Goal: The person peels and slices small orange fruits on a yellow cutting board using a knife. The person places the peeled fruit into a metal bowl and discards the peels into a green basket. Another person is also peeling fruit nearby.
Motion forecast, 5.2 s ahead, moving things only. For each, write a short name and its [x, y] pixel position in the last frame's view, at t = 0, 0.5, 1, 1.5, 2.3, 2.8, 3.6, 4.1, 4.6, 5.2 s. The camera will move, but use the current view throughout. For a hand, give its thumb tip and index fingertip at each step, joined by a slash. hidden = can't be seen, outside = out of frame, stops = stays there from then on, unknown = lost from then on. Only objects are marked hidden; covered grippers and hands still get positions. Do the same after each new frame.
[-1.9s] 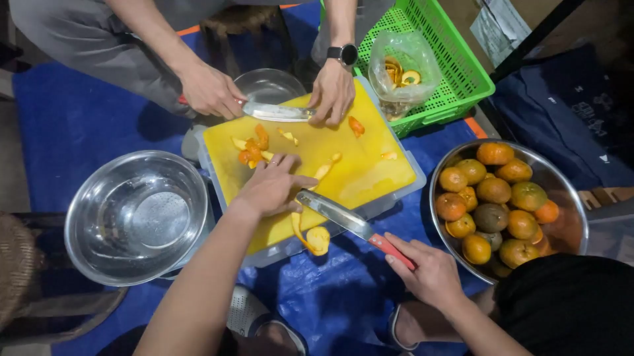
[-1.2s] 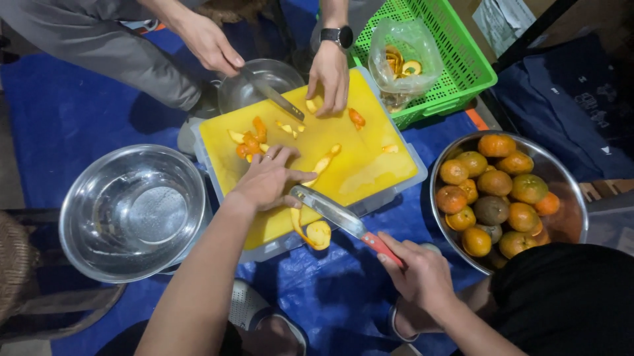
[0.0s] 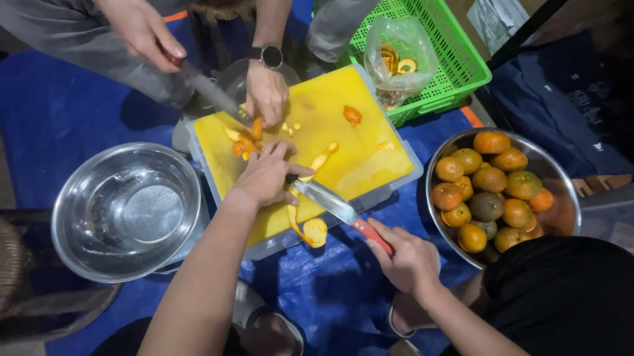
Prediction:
red-handled knife: [344, 214] [347, 211] [346, 206] [349, 202] [347, 193] [347, 191] [362, 197] [365, 196] [348, 207] [338, 217]
left hand: [294, 202]/[310, 170] [294, 202]/[313, 167] [296, 205]/[313, 170] [297, 204]/[316, 168] [299, 205]/[317, 165] [297, 206]/[320, 161] [297, 204]/[289, 192] [297, 186]/[289, 183] [292, 213]/[282, 194] [272, 202]/[276, 208]
right hand: [371, 242]/[372, 218] [375, 238]/[374, 215] [372, 230]/[368, 210] [373, 226]/[369, 205] [368, 212]/[363, 193] [368, 213]/[362, 192] [393, 213]/[380, 202] [400, 223]/[388, 209] [381, 231]/[370, 224] [374, 244]/[360, 227]

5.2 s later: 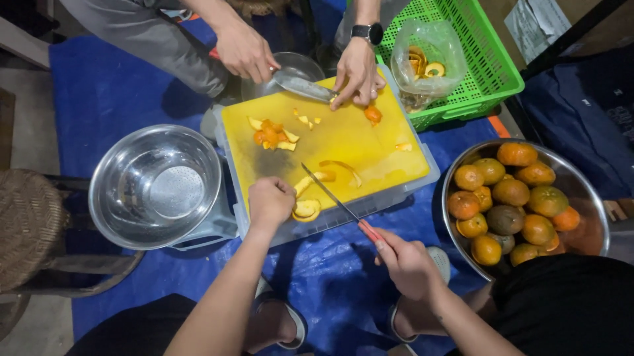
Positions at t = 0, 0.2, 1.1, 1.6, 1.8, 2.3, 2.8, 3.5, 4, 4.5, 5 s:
red-handled knife: [347, 211] [343, 209] [364, 193] [354, 197] [352, 206] [347, 216] [349, 211] [346, 219] [342, 217] stops
long curled orange peel: [304, 198] [304, 198] [314, 178] [283, 178] [294, 185] [303, 194] [300, 196] [296, 204] stops
left hand: [285, 191]/[289, 197] [286, 192]/[290, 197] [311, 169]/[313, 172] [271, 169]/[269, 168] [278, 175]/[278, 176] [293, 198]/[280, 192] [276, 195]/[288, 196] [291, 205]/[308, 178] [291, 206]/[301, 174] stops
right hand: [380, 240]/[368, 224] [371, 239]/[364, 228] [398, 226]/[387, 216] [382, 228]/[374, 217] [380, 237]/[372, 225] [381, 246]/[370, 222] [383, 243]/[373, 216] [378, 250]/[369, 225] [374, 246]/[369, 224] [369, 247]/[366, 226] [366, 243]/[364, 223]

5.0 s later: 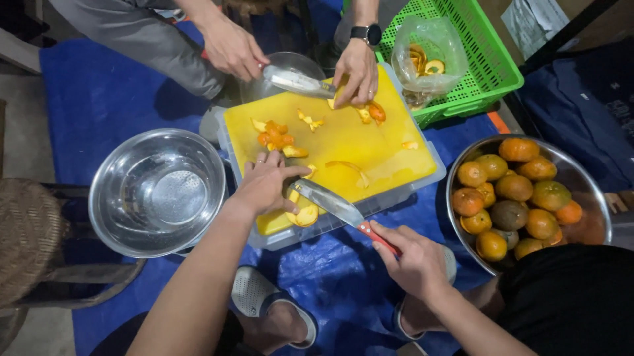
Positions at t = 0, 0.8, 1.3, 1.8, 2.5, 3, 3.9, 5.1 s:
red-handled knife: [350, 216] [346, 218] [348, 216] [352, 213] [353, 208] [350, 201] [340, 196] [350, 196]
left hand: [298, 211]/[311, 170] [297, 212]/[311, 169] [298, 213]/[311, 169] [298, 212]/[311, 169] [299, 210]/[314, 166] [297, 214]/[314, 170] [309, 191]/[311, 185] [299, 196]/[296, 195]
right hand: [378, 242]/[375, 222] [377, 249]/[373, 229] [376, 246]/[373, 225] [379, 242]/[376, 222] [377, 233]/[375, 212] [372, 225]/[367, 207] [362, 228]/[358, 206] [389, 228]/[375, 210]

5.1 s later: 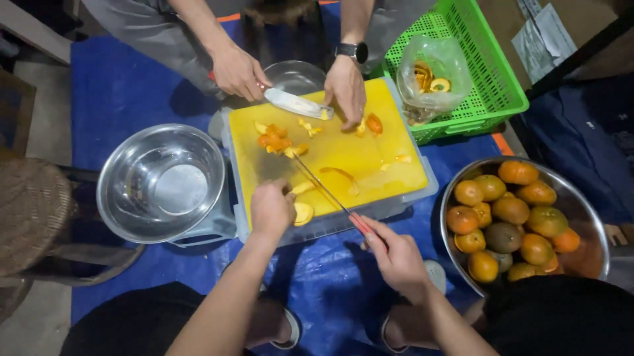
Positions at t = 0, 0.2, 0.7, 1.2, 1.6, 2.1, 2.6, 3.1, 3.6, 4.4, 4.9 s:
red-handled knife: [337, 201] [328, 211] [334, 209] [330, 211] [326, 209] [326, 202] [321, 208] [317, 203] [301, 215] [316, 203] [306, 209]
long curled orange peel: [302, 203] [305, 198] [301, 200] [297, 189] [298, 194] [293, 191] [288, 187] [283, 189] [286, 194] [279, 189] [279, 195]
left hand: [291, 196]/[289, 196] [293, 190]/[292, 190] [286, 212]/[278, 204] [280, 193]/[277, 186] [286, 188]/[284, 191] [283, 177]/[281, 163] [292, 201]/[291, 199] [285, 192]/[276, 194] [282, 194]/[275, 181] [280, 191]/[263, 184] [265, 200]/[274, 182]
right hand: [371, 235]/[360, 216] [362, 245]/[352, 225] [366, 235]/[357, 218] [358, 243]/[353, 223] [357, 241]/[349, 222] [350, 230]/[343, 212] [348, 233]/[339, 219] [344, 231]/[336, 218] [315, 262]/[320, 227] [343, 249]/[335, 214] [336, 252]/[328, 218]

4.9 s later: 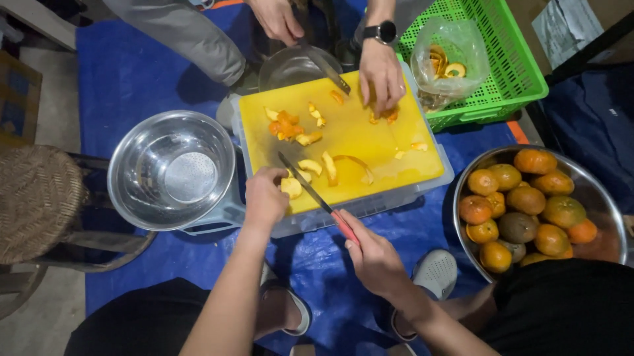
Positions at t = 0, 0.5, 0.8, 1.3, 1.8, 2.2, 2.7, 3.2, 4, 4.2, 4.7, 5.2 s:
red-handled knife: [320, 201] [324, 200] [319, 201] [309, 198] [326, 201] [357, 224] [344, 222] [343, 219] stops
left hand: [277, 191]/[286, 173] [306, 205]/[289, 180] [285, 187]/[280, 184] [287, 189]/[285, 185] [289, 204]/[284, 190] [278, 193]/[280, 185] [287, 188]/[290, 192] [287, 191]/[292, 200] [289, 189]/[294, 196] [289, 187]/[295, 195] stops
right hand: [351, 244]/[342, 210] [352, 235]/[343, 202] [344, 238]/[337, 204] [332, 235]/[324, 204] [352, 232]/[347, 204] [400, 249]/[387, 227] [379, 243]/[369, 228] [378, 236]/[368, 223] [374, 233]/[366, 221] [377, 232]/[372, 223] stops

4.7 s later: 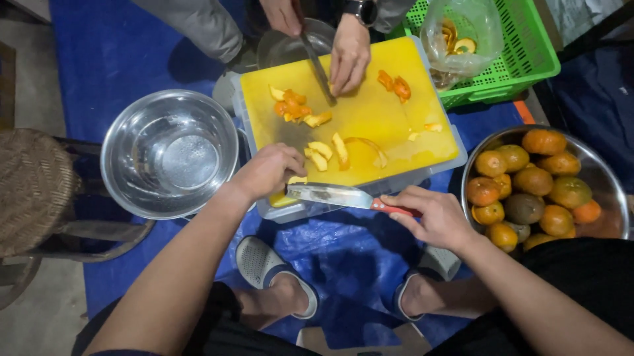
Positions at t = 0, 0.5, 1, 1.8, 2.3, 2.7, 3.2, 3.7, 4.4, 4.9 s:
right hand: [391, 214]/[383, 203] [391, 217]/[386, 204] [392, 214]/[386, 202] [393, 217]/[387, 204] [398, 215]/[390, 202] [396, 213]/[388, 199] [389, 208]/[383, 196] [392, 208]/[385, 197] [387, 217]/[383, 205] [404, 215]/[398, 203]

